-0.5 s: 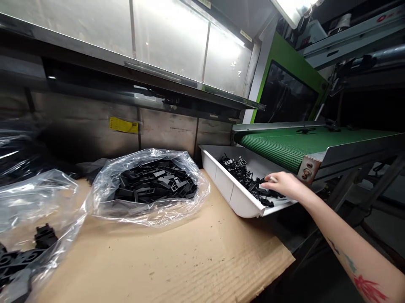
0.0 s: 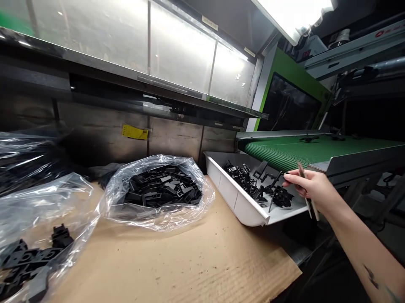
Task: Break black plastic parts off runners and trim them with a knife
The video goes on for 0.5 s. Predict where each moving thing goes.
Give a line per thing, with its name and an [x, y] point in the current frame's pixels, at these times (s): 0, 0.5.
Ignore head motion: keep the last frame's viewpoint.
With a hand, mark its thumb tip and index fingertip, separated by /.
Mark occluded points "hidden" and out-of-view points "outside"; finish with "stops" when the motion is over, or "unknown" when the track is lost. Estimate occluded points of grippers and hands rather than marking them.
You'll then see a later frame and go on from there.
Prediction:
white utility knife: [308, 192] [217, 272]
black plastic runner with parts: [279, 194] [178, 277]
right hand: [282, 176]/[282, 178] [198, 274]/[209, 297]

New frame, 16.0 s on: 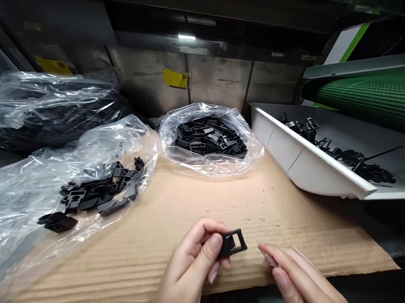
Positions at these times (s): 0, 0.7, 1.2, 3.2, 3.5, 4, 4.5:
white utility knife: hidden hidden [301, 271] [331, 265] [342, 271] [348, 266] [341, 261]
flat black plastic part with square hole: [227, 244] [238, 244] [240, 242] [225, 254] stops
left hand: [226, 234]/[230, 237] [230, 255]/[237, 245] [231, 252]/[239, 244] [225, 249]/[232, 259] [228, 248]/[234, 262] stops

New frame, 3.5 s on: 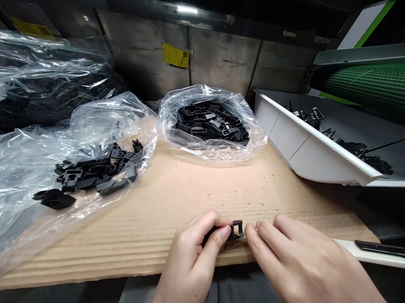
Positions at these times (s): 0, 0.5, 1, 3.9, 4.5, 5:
white utility knife: [339, 247] [347, 243] [338, 239] [243, 241] [241, 229] [240, 222]
flat black plastic part with square hole: [229, 231] [228, 232] [229, 232] [216, 231] [217, 229] [217, 234]
left hand: [228, 227]/[234, 240] [226, 227]/[230, 239] [227, 226]/[231, 240] [224, 230]/[230, 235] stops
right hand: [266, 242]/[250, 234] [264, 240]/[255, 241] [266, 248]/[252, 242] [249, 248]/[238, 241] unknown

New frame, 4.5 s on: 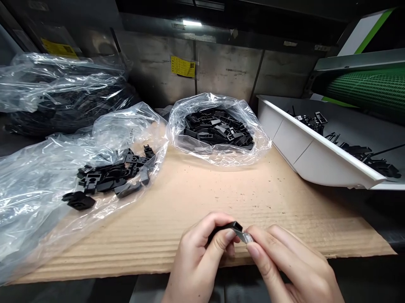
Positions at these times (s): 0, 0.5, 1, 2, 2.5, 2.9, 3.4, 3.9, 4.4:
white utility knife: [251, 230] [249, 224] [262, 242] [254, 233] [251, 229] [252, 238] [252, 233] [254, 239] [282, 250]
flat black plastic part with square hole: [228, 229] [228, 234] [234, 241] [227, 226] [229, 228] [231, 228] [232, 229] [234, 230] [233, 235]
left hand: [234, 229]/[239, 233] [235, 231]/[239, 234] [238, 228]/[246, 251] [232, 223]/[241, 216] [231, 232]/[248, 223] [231, 232]/[248, 223] [232, 233]/[249, 222] [232, 237]/[251, 226] [234, 227]/[250, 237]

